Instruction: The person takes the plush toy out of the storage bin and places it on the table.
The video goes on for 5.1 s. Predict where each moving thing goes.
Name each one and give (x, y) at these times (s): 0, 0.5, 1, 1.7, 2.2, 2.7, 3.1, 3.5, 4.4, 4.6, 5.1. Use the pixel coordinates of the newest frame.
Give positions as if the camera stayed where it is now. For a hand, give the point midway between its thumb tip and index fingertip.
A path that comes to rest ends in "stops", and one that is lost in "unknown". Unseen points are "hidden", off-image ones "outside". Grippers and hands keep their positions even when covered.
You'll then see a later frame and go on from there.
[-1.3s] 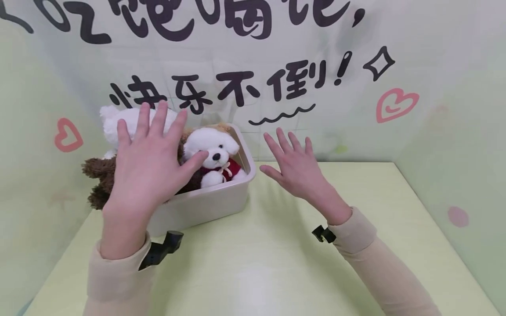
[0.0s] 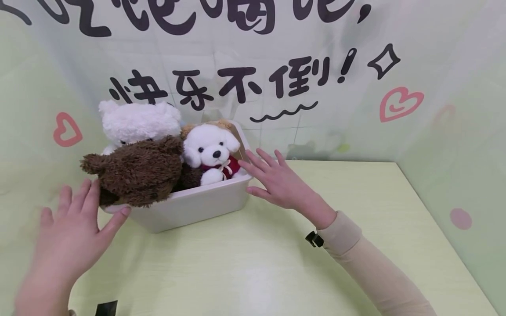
white plastic storage bin: (180, 189) (180, 188) (183, 185) (198, 181) (210, 179) (219, 179) stops
white plush dog in red shirt: (213, 155) (213, 155) (213, 155) (213, 155) (213, 155) (213, 155) (213, 155) (213, 155) (248, 157) stops
left hand: (105, 192) (108, 194) (110, 187) (122, 175) (138, 172) (147, 171) stops
right hand: (236, 176) (237, 181) (240, 185) (248, 191) (261, 195) (269, 196) (257, 173) (239, 158) (228, 158) (229, 159) (233, 154)

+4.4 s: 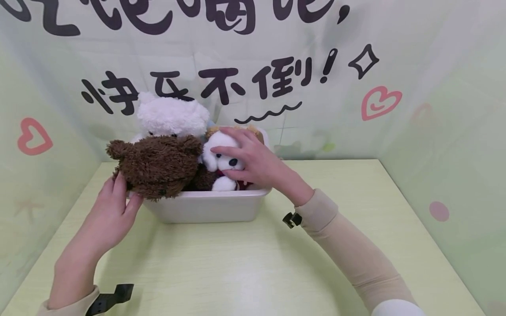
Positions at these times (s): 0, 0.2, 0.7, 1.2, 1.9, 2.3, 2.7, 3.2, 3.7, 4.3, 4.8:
white plush dog in red shirt: (228, 162) (228, 162) (229, 160) (232, 157) (235, 153) (237, 153) (237, 152) (241, 149) (251, 138) (276, 124) (294, 124)
right hand: (211, 161) (212, 162) (216, 157) (220, 149) (226, 141) (227, 138) (228, 137) (235, 129) (248, 116) (276, 108) (295, 113)

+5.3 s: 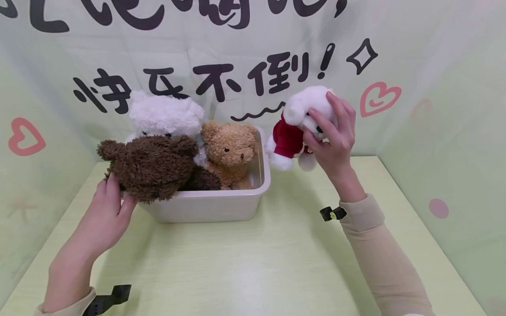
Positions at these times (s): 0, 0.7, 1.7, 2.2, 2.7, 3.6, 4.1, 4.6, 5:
white plush dog in red shirt: (300, 129) (298, 141) (292, 153) (289, 154) (287, 157) (285, 158) (290, 157) stops
right hand: (303, 119) (296, 135) (285, 151) (278, 153) (279, 159) (272, 148) (238, 147) (189, 161) (157, 168)

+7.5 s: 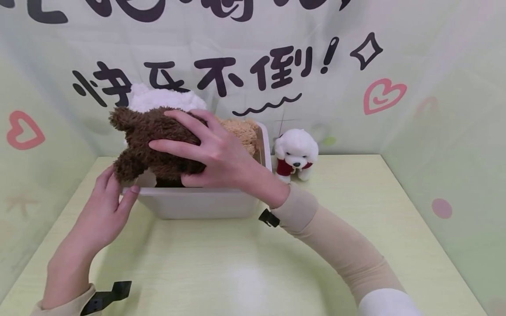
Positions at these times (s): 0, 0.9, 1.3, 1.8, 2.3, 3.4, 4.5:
dark brown teddy bear: (164, 147) (228, 119) (256, 110) (282, 102) (317, 104) (358, 144) (351, 169)
right hand: (161, 154) (236, 103) (272, 90) (308, 77) (352, 73) (383, 108) (355, 131)

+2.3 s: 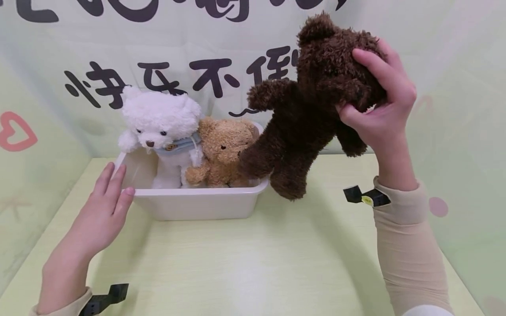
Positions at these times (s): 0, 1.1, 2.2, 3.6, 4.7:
dark brown teddy bear: (312, 107) (354, 146) (348, 170) (340, 177) (340, 176)
right hand: (348, 75) (379, 111) (352, 133) (335, 138) (335, 135)

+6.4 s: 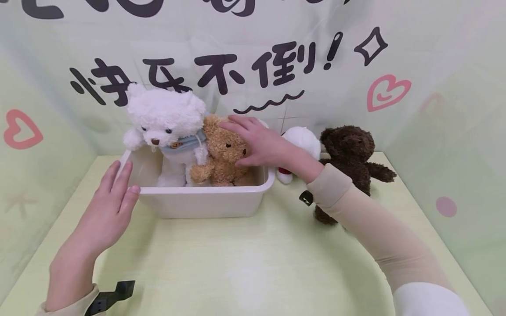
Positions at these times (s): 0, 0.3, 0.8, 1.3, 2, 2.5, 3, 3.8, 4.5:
tan teddy bear: (226, 154) (226, 154) (225, 155) (223, 155) (222, 149) (222, 141) (225, 130) (239, 108) (261, 89)
right hand: (221, 145) (216, 147) (213, 151) (214, 153) (209, 148) (209, 136) (214, 122) (233, 89) (270, 58)

